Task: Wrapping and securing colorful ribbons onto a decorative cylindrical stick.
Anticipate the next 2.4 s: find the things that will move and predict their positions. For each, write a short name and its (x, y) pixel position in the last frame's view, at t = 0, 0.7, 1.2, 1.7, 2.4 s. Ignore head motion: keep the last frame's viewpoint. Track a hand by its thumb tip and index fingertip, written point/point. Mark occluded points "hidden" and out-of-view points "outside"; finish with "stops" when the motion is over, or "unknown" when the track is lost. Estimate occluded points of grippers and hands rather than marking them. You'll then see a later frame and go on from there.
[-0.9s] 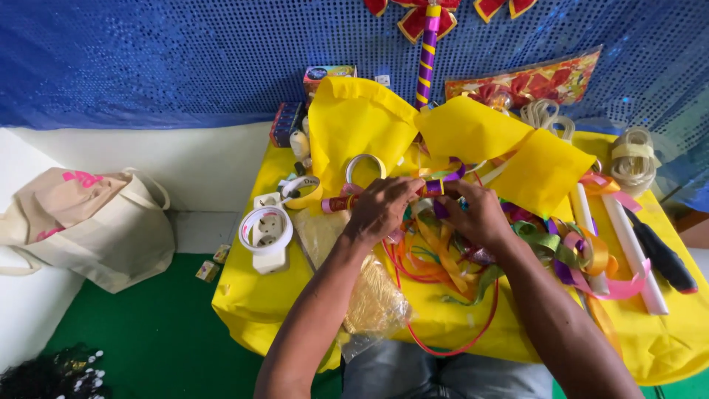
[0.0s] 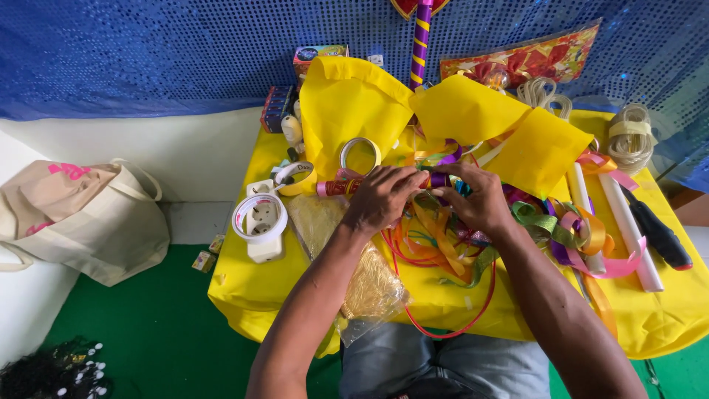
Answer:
red and gold decorative stick: (383, 184) (383, 184) (375, 181) (370, 179) (364, 179)
purple satin ribbon: (440, 183) (441, 183) (437, 174) (433, 172) (434, 162)
left hand: (418, 185)/(427, 170) (422, 188)/(432, 171) (411, 177)/(425, 165) (407, 172)/(423, 160) (399, 168)/(415, 159)
right hand: (435, 191)/(436, 169) (433, 193)/(433, 173) (435, 189)/(431, 175) (433, 189)/(432, 193) (444, 154)/(438, 164)

